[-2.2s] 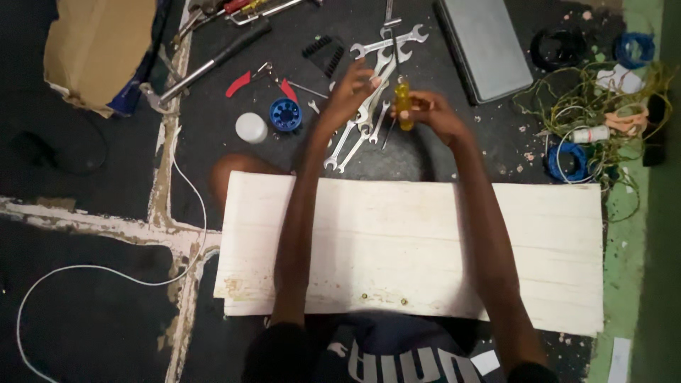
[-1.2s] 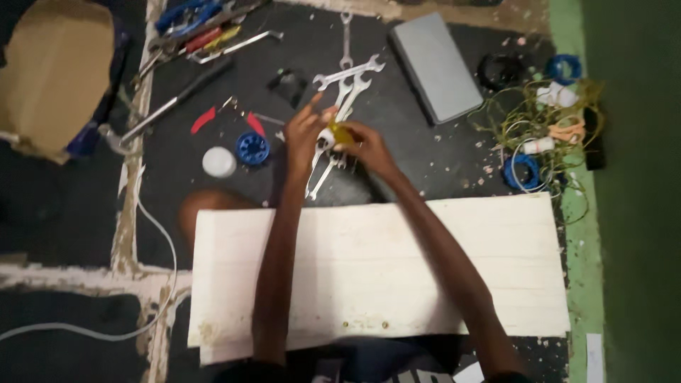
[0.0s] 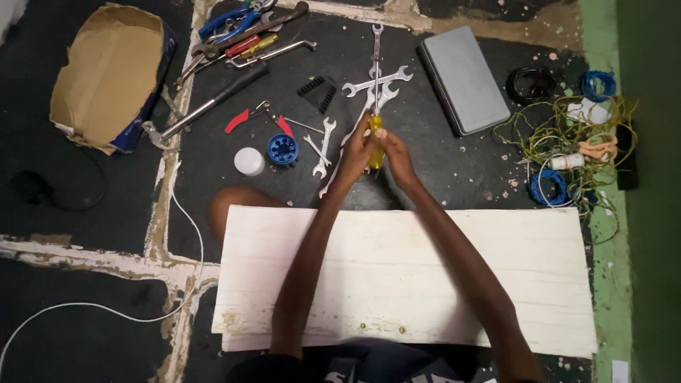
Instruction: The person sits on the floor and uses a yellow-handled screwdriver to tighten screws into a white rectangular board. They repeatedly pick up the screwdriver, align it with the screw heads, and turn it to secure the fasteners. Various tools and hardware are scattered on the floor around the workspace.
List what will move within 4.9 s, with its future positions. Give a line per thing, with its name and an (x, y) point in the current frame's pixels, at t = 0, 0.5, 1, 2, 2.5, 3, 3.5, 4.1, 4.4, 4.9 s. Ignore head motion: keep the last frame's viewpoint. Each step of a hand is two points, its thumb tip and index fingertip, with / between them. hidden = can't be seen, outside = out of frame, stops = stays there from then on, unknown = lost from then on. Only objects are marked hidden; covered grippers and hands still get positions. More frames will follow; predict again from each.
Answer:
yellow-handled screwdriver: (376, 115) (386, 126) (384, 130) (380, 126) (382, 126) (384, 131) stops
left hand: (378, 132)/(369, 112) (378, 140)/(381, 133) (378, 134)/(390, 140) (376, 133)/(385, 133) (378, 133)/(386, 134) (380, 136)/(388, 132) (382, 138)/(389, 137) (379, 135)/(386, 133) (378, 140)/(379, 126) (380, 141)/(379, 133)
right hand: (382, 134)/(372, 134) (386, 130)/(372, 123) (389, 127)/(378, 125) (386, 124)/(377, 115) (386, 123)/(371, 120) (383, 130)/(384, 126) (383, 129)/(375, 125) (383, 127)/(375, 127) (385, 129)/(380, 129) (406, 114)/(397, 104)

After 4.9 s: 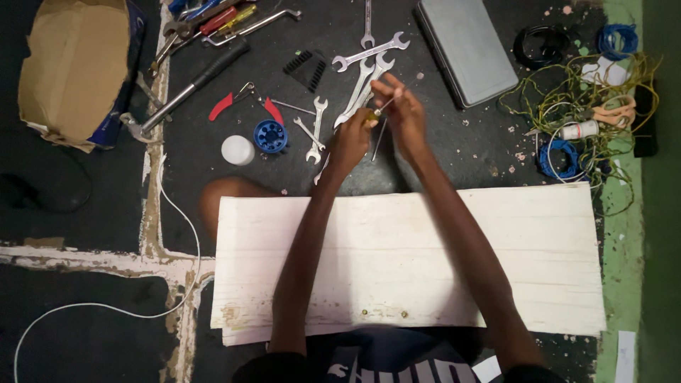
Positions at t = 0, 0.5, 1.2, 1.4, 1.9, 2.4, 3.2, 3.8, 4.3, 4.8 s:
yellow-handled screwdriver: (378, 113) (387, 112) (381, 110) (376, 106) (376, 109) (370, 103) (385, 110) (392, 107) (416, 104) (411, 104)
left hand: (372, 121)/(370, 111) (381, 123)/(377, 114) (378, 118)/(380, 121) (375, 120)/(370, 111) (375, 123)/(368, 114) (370, 121)/(368, 115) (380, 122)/(382, 124) (386, 121)/(388, 124) (410, 125)/(400, 112) (405, 123)/(399, 113)
right hand: (399, 91)/(389, 78) (412, 85)/(399, 89) (399, 84)/(388, 84) (383, 101)/(385, 103) (373, 115)/(374, 109) (377, 107)/(377, 87) (393, 93)/(396, 93) (403, 86)/(406, 87) (444, 67)/(441, 70) (456, 56)/(442, 58)

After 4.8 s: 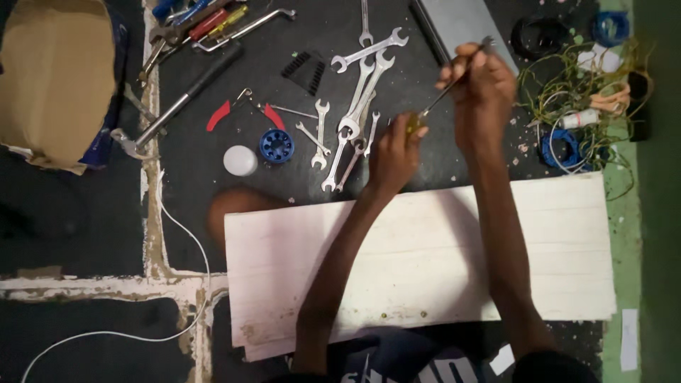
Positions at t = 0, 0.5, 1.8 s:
yellow-handled screwdriver: (428, 109) (487, 129) (340, 117)
left hand: (421, 128)/(414, 116) (475, 146)/(462, 126) (341, 110)/(330, 101)
right hand: (479, 57)/(462, 59) (580, 68)/(557, 71) (381, 135)/(385, 151)

